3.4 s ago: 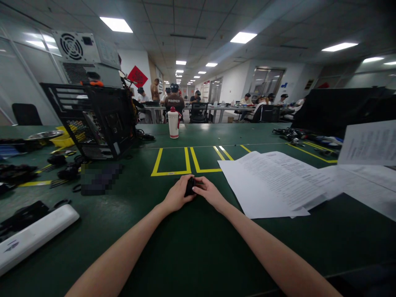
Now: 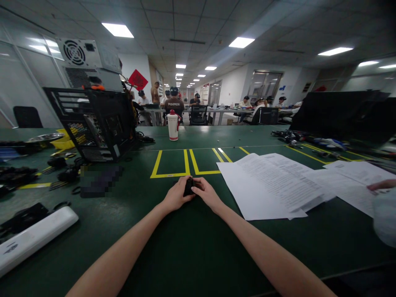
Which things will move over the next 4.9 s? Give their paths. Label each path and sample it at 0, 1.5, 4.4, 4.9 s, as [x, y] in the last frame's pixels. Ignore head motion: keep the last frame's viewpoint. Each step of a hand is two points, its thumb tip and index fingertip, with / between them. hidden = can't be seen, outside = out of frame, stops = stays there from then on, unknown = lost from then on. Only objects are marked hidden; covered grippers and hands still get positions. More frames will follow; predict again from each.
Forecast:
right hand: [194, 189]/[193, 180] [195, 189]/[193, 180] [235, 235]/[233, 226] unknown

